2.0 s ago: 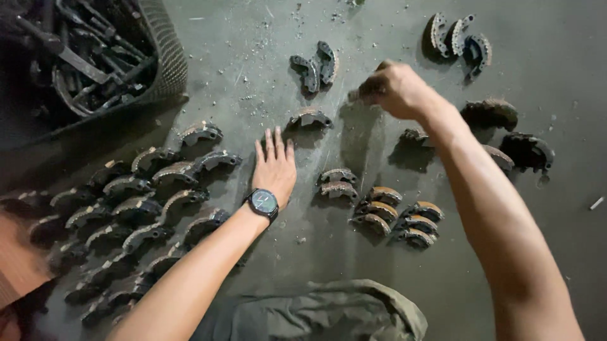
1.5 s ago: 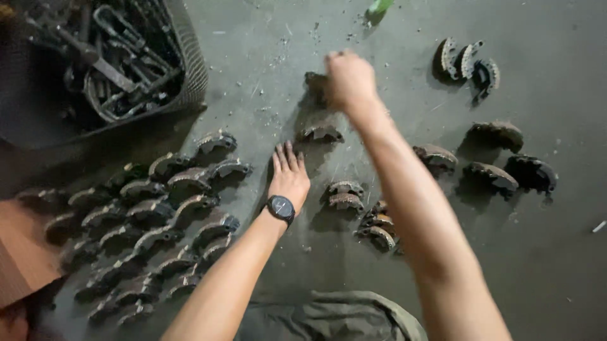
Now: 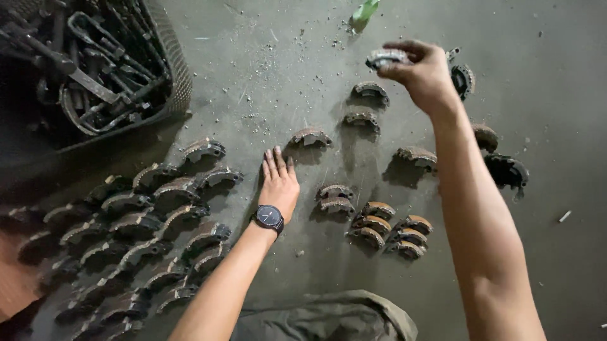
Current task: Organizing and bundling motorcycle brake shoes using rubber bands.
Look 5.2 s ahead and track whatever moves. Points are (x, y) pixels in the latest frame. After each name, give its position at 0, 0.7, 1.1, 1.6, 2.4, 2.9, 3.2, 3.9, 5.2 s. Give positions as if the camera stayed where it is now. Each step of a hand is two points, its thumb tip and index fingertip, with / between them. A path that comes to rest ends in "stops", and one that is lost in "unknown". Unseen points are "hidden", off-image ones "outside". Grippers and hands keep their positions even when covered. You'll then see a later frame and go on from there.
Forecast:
curved gray brake shoe: (389, 59) (373, 88) stops
dark curved brake shoe: (464, 81) (464, 81) (458, 77) (464, 71) (371, 113) (361, 112) stops
perforated curved brake shoe: (427, 62) (427, 62) (427, 62) (427, 62) (427, 62) (427, 62) (420, 62) (422, 89) (363, 112)
perforated curved brake shoe: (452, 54) (452, 54) (452, 54) (452, 54) (452, 54) (452, 54) (452, 54) (452, 54) (443, 70)
right hand: (377, 70)/(380, 45) (377, 97)/(384, 67) (473, 71)/(470, 66) (463, 78)/(473, 64) (371, 116)/(375, 90) (431, 68)/(445, 67) (421, 68)/(435, 53) (429, 89)/(436, 89) (450, 67)/(457, 55)

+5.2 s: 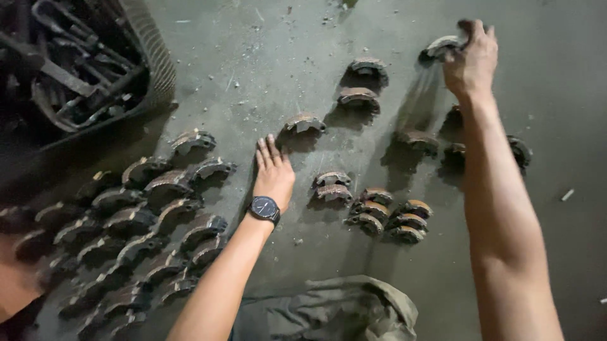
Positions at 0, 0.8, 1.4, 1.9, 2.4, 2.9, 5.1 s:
perforated curved brake shoe: (443, 46) (373, 62) (374, 73) (374, 73) (374, 73) (374, 73) hidden
left hand: (278, 174)/(279, 143) (281, 170)/(281, 145) (280, 172)/(281, 146) (271, 170)/(273, 150) (282, 182)/(274, 168) (289, 180)/(282, 164) unknown
right hand: (451, 43)/(459, 30) (374, 74)/(373, 47) (412, 77)/(413, 59) (391, 230)/(396, 218) (389, 221)/(394, 202) (410, 253)/(421, 239) unknown

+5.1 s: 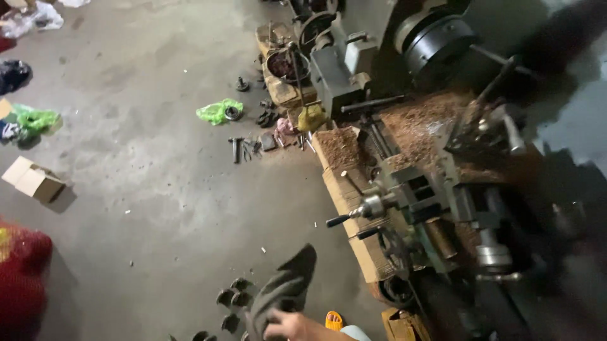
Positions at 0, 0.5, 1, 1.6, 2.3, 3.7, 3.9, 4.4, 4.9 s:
gray-green cloth: hidden (207, 178) (196, 14) hidden hidden hidden hidden hidden hidden
gray metal locker door: hidden hidden hidden hidden hidden (520, 286) (511, 296) (539, 305) (539, 305)
right hand: (276, 330)/(271, 326) (315, 230)/(317, 216) (337, 248)/(340, 245) (396, 272)/(393, 270) (430, 295)/(428, 293) (454, 277)/(466, 271) (470, 311)/(469, 308) (475, 272)/(476, 269) (481, 205)/(482, 204)

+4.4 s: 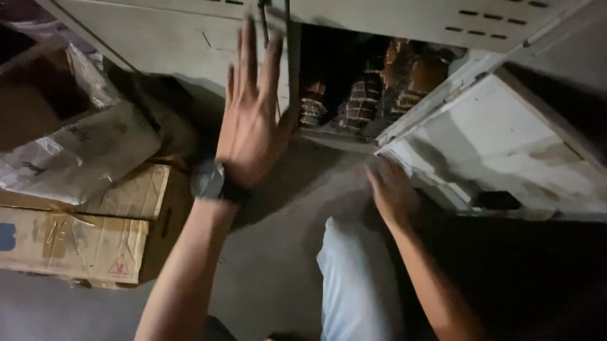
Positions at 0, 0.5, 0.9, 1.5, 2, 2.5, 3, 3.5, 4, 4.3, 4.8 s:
clear plastic bag of rubber bands: hidden hidden (374, 62) (324, 171) outside hidden hidden hidden hidden hidden hidden
left hand: (296, 104)/(272, 43) (272, 241)/(243, 213) (267, 241)/(242, 216) (271, 257)/(265, 233) outside unknown
right hand: (373, 167)/(381, 158) (366, 36)/(376, 34) (381, 45)/(388, 29) (365, 180)/(362, 178) outside unknown

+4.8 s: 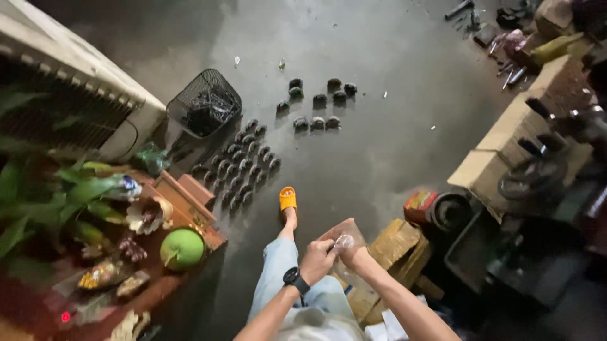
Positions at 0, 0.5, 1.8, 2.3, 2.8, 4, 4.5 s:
set of three orange-lined brake shoes: (333, 122) (333, 122) (333, 122) (334, 122) (333, 131) (321, 152) (310, 155)
clear plastic bag of rubber bands: (345, 244) (313, 171) (296, 155) (274, 159) stops
left hand: (340, 247)/(334, 253) (317, 178)/(315, 179) (284, 159)/(287, 161) (253, 156)/(248, 158) (317, 152)/(318, 151) (319, 149)/(321, 149) (311, 150)/(315, 147)
right hand: (337, 250)/(329, 241) (313, 178)/(310, 176) (327, 149)/(328, 147) (339, 130)/(337, 118) (331, 136)/(337, 126) (323, 146)/(323, 146) (334, 146)/(336, 144)

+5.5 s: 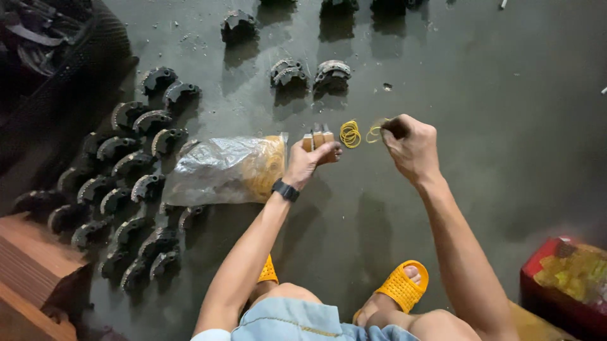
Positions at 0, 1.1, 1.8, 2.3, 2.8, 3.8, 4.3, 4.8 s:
set of three orange-lined brake shoes: (320, 142) (369, 142) (351, 131) (331, 120) (342, 135) (358, 160) (360, 161) (390, 129)
single yellow rubber band: (377, 132) (364, 125) (359, 137) (369, 154) (341, 150) (359, 166) (366, 162) (392, 133)
left hand: (329, 143)/(332, 140) (377, 160)/(376, 152) (353, 150)/(353, 130) (345, 130)/(341, 118) (355, 150)/(354, 137) (349, 153)/(359, 154) (355, 159)/(363, 158) (355, 141)/(349, 132)
right hand: (384, 128)/(387, 126) (376, 118)/(374, 115) (415, 135)/(360, 126) (420, 165)/(394, 161) (352, 197)/(343, 166) (349, 174)/(366, 145) (362, 171)/(364, 158) (381, 145)/(400, 120)

